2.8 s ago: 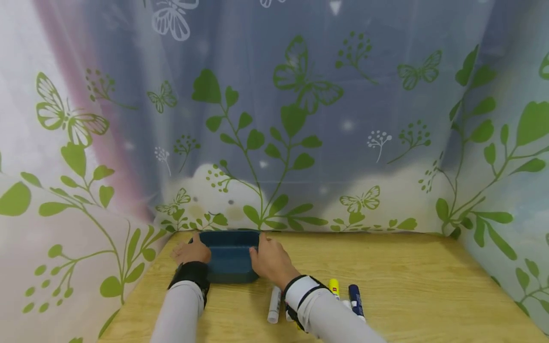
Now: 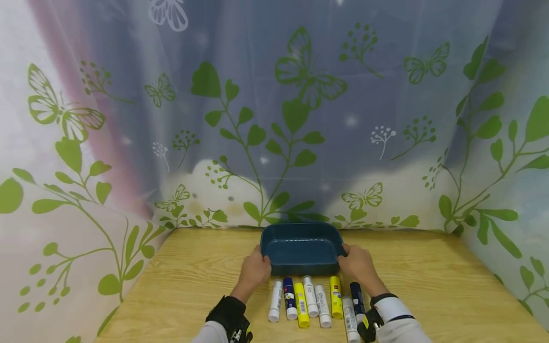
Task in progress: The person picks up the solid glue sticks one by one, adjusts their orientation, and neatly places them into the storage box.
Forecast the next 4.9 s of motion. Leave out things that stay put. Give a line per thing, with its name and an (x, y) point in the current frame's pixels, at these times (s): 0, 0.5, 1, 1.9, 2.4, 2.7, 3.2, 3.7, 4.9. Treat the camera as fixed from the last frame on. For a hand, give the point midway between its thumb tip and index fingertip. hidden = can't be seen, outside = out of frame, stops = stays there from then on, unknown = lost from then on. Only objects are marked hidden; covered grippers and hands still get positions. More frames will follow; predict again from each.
right hand: (339, 246) (345, 249) (345, 250) (346, 251) (345, 250) (345, 250) (345, 250) (352, 253) (352, 285)

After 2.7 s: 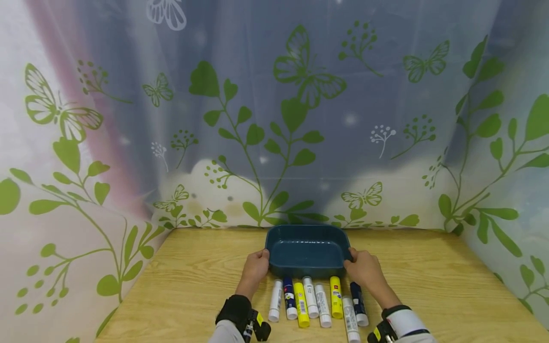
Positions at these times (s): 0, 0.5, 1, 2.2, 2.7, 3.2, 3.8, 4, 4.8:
navy blue glue stick: (358, 304) (358, 304) (358, 304) (358, 304) (359, 302) (361, 300) (365, 298) (364, 299) (367, 284)
right hand: (345, 250) (345, 250) (351, 253) (352, 285) (354, 286) (356, 285) (356, 287) (356, 287) (360, 274)

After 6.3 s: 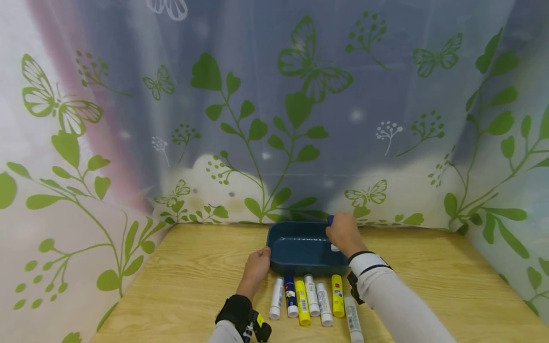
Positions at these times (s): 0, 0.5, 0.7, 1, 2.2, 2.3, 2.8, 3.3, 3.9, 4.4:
right hand: (329, 228) (330, 239) stops

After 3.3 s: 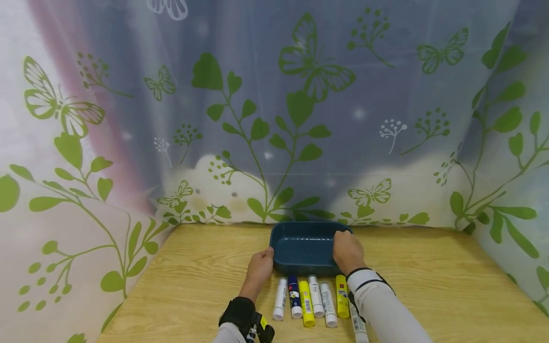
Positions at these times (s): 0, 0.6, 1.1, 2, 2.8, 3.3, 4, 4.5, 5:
white glue stick: (359, 324) (359, 324) (359, 324) (359, 324) (359, 324) (359, 324) (359, 324) (358, 319) (365, 307)
right hand: (335, 241) (334, 242) (334, 242) (341, 236) (337, 236) (344, 261) (350, 293) (352, 296) (358, 293)

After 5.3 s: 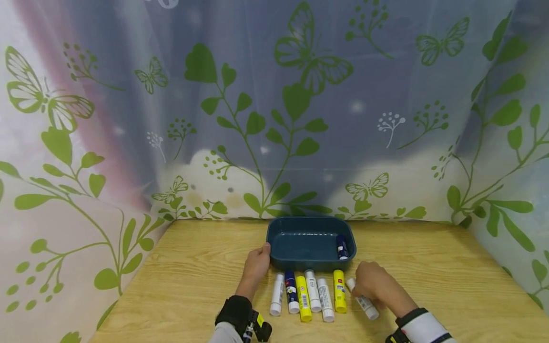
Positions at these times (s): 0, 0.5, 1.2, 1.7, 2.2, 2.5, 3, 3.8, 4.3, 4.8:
white glue stick: (363, 299) (364, 298) (364, 298) (365, 286) (359, 269) (354, 251) (342, 224) (338, 232) (334, 242) (333, 246)
right hand: (356, 286) (357, 285) (355, 286) (354, 276) (348, 262) (344, 245) (337, 220) (333, 223) (330, 231) (331, 238)

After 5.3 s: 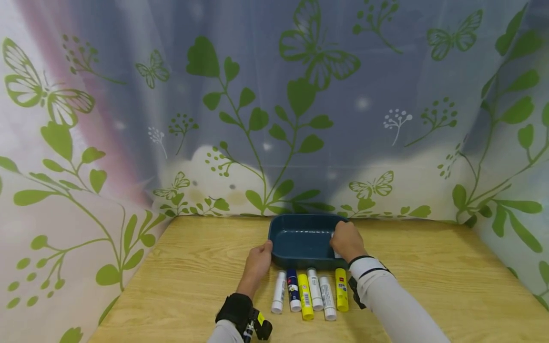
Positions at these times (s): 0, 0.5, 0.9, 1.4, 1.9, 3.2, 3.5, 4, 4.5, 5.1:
right hand: (333, 237) (333, 236) (333, 236) (333, 236) (333, 236) (333, 234) (333, 233) (327, 225) (327, 223) (335, 261)

